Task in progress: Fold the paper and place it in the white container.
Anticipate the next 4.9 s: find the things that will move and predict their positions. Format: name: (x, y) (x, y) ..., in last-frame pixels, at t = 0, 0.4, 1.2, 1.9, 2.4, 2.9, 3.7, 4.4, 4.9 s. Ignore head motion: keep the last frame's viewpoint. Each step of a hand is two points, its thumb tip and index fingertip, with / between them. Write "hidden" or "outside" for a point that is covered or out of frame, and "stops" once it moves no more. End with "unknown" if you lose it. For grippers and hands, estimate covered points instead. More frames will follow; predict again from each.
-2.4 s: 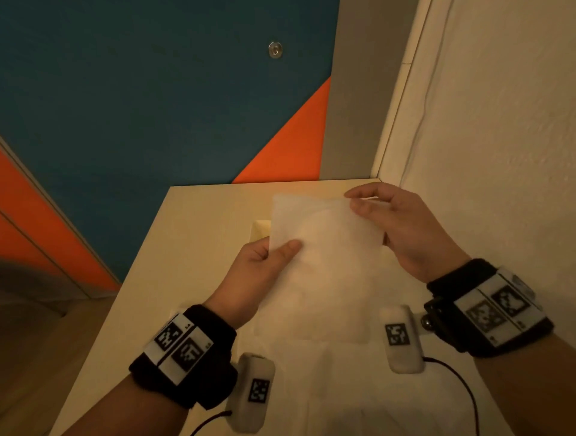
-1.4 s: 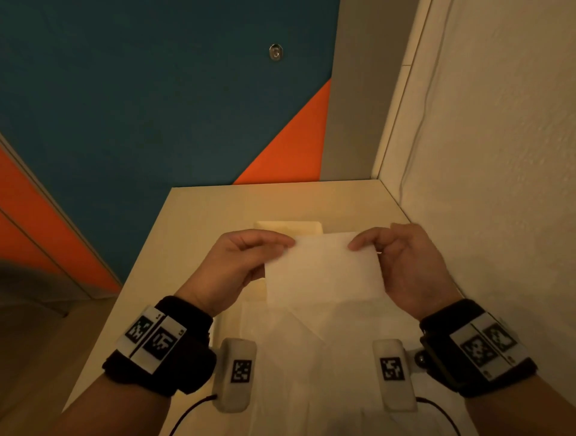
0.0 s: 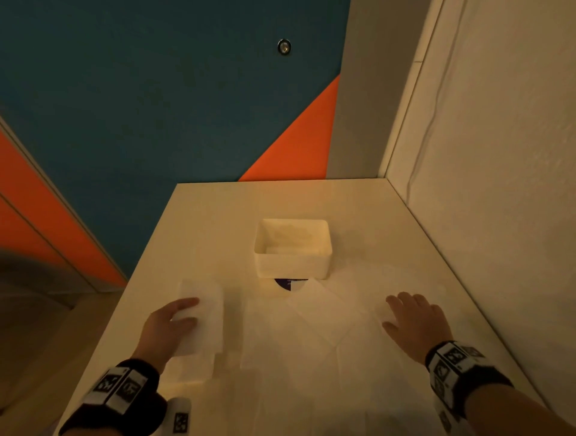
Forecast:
white paper sheet: (200, 319) (197, 338) (198, 334) (198, 334) (198, 334) hidden hidden hidden hidden
white paper sheet: (324, 311) (324, 311) (324, 311) (318, 302) (313, 274) (323, 259) (358, 265) (347, 260) (299, 274)
left hand: (193, 319)/(199, 302) (188, 342)/(196, 325) (199, 339)/(213, 313) (233, 323)/(228, 298) (291, 291)/(285, 255) (282, 244)/(292, 242) (272, 243)/(303, 252) (299, 268)/(316, 249) (280, 281)/(288, 253)
right hand: (384, 322)/(387, 300) (386, 319)/(391, 299) (348, 319)/(355, 301) (340, 297)/(338, 299) (327, 273)/(328, 271) (362, 234)/(344, 229) (370, 250)/(368, 256) (360, 241)/(373, 195) (344, 247)/(343, 225)

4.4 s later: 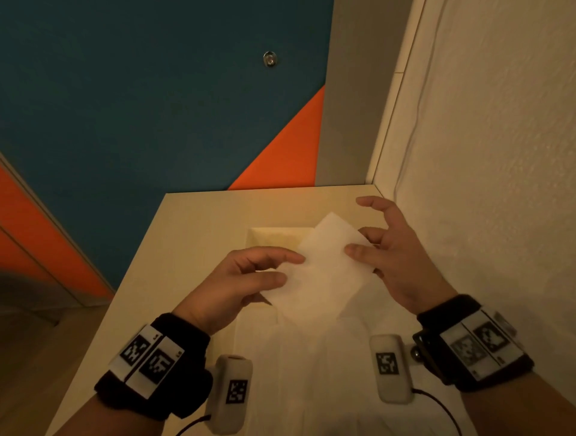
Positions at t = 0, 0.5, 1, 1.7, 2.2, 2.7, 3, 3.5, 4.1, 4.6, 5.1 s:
white paper sheet: (322, 272) (270, 288) (188, 345) (185, 353) (190, 340) (190, 340) hidden hidden hidden hidden hidden
white paper sheet: hidden hidden hidden (357, 344) (353, 336) (317, 306) (308, 307) (305, 256) (322, 281) (317, 270) (306, 287)
left hand: (284, 278)/(301, 259) (268, 291)/(275, 262) (192, 343)/(197, 321) (182, 358)/(185, 331) (191, 354)/(184, 328) (294, 310)/(296, 261) (310, 280)/(307, 289) (273, 234)/(285, 237) (271, 249)/(296, 254) (286, 260)/(295, 242) (279, 267)/(300, 259)
right hand: (345, 249)/(356, 204) (330, 255)/(329, 233) (348, 343)/(347, 310) (338, 338)/(346, 319) (335, 311)/(341, 311) (310, 287)/(310, 287) (311, 271)/(309, 266) (346, 260)/(334, 238) (357, 250)/(346, 243) (354, 244)/(349, 232) (333, 263)/(330, 227)

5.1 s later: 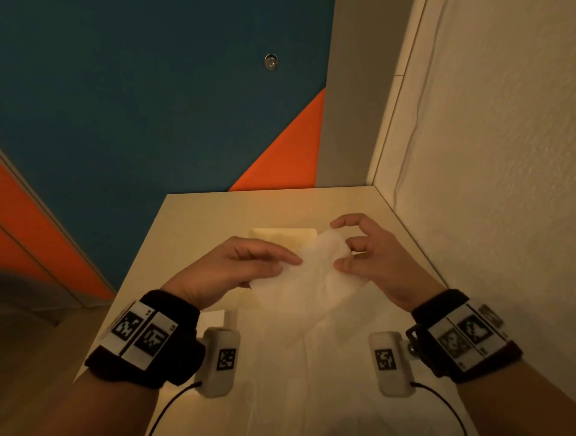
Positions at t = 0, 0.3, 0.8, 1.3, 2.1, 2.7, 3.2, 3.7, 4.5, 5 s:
white paper sheet: (308, 286) (296, 314) (223, 308) (196, 345) (197, 342) (197, 342) (197, 342) (197, 342) hidden hidden
white paper sheet: hidden hidden hidden hidden hidden hidden (303, 275) (299, 278) (314, 255) (319, 272)
left hand: (281, 266)/(301, 259) (301, 305)/(322, 292) (225, 306)/(231, 292) (188, 344)/(199, 329) (203, 343)/(201, 326) (213, 336)/(209, 316) (298, 292)/(296, 262) (270, 252)/(288, 253) (276, 243)/(285, 230) (280, 259)/(293, 250)
right hand: (334, 263)/(331, 228) (317, 284)/(307, 250) (341, 312)/(338, 293) (352, 357)/(353, 308) (351, 331)/(348, 313) (345, 317)/(341, 294) (297, 286)/(290, 262) (313, 254)/(316, 234) (350, 247)/(338, 231) (361, 243)/(343, 233)

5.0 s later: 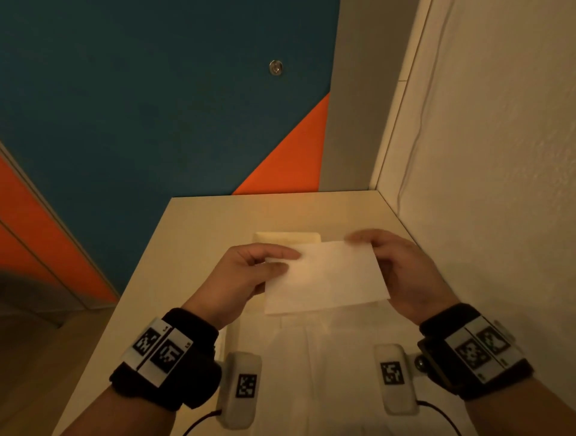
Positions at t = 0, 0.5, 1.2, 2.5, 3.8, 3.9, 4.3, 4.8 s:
white paper sheet: (324, 277) (315, 283) (214, 339) (201, 354) hidden hidden hidden hidden
white paper sheet: hidden hidden hidden hidden (308, 263) (312, 263) (333, 281) (322, 262)
left hand: (285, 264)/(298, 255) (285, 272)/(304, 258) (202, 335)/(217, 318) (189, 357)/(194, 340) (283, 243)/(293, 250) (285, 242)/(294, 250) (269, 266)/(293, 265) (281, 262)/(287, 239)
right hand: (366, 248)/(349, 239) (340, 263)/(336, 228) (390, 327)/(378, 323) (376, 311)/(375, 309) (336, 259)/(328, 247) (341, 261)/(331, 244) (358, 258)/(352, 261) (351, 252)/(358, 220)

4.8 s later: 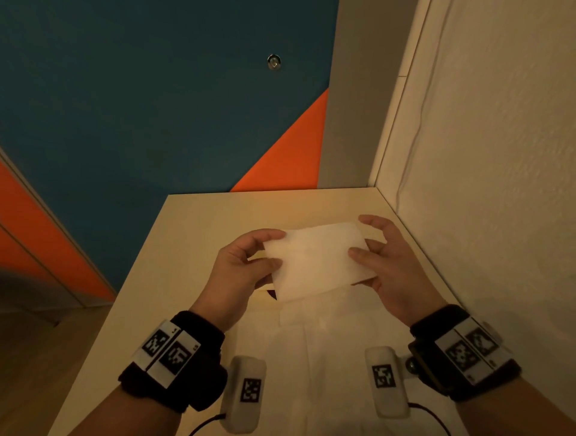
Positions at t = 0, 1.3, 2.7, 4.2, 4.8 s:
white paper sheet: (320, 261) (199, 351) (203, 352) hidden hidden
white paper sheet: hidden hidden (356, 303) (328, 262) (322, 251)
left hand: (280, 261)/(285, 238) (189, 351)/(199, 334) (223, 332)/(229, 314) (271, 239)/(296, 238) (284, 245)/(279, 196)
right hand: (351, 251)/(358, 218) (400, 354)/(382, 329) (362, 280)/(359, 279) (370, 246)/(358, 237) (359, 246)/(369, 203)

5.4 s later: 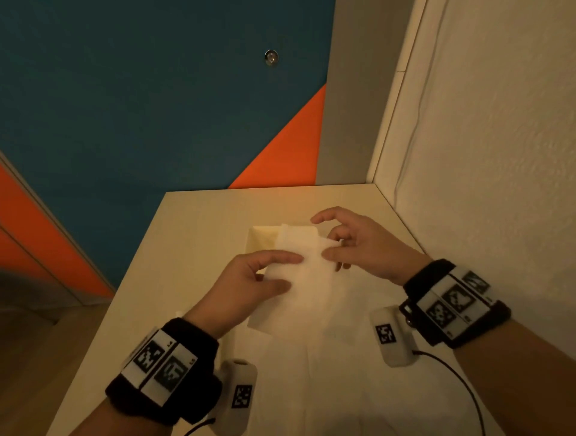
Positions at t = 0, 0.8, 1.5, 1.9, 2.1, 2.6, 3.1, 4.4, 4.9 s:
white paper sheet: (297, 280) (197, 351) (198, 349) (199, 346) (199, 346) hidden hidden hidden hidden
white paper sheet: hidden (360, 337) (360, 330) (339, 298) (331, 262) (313, 268) (317, 246) (323, 268) (246, 291)
left hand: (289, 284)/(301, 261) (185, 354)/(198, 332) (186, 351)/(194, 329) (223, 329)/(227, 310) (267, 303)/(268, 294) (289, 249)/(296, 245) (273, 234)/(288, 224) (306, 267)/(327, 249) (238, 293)/(249, 273)
right hand: (321, 253)/(311, 224) (390, 349)/(370, 324) (375, 349)/(375, 341) (353, 280)/(356, 279) (338, 254)/(328, 247) (337, 237)/(327, 223) (360, 239)/(345, 222) (339, 228)/(333, 191) (352, 257)/(354, 243)

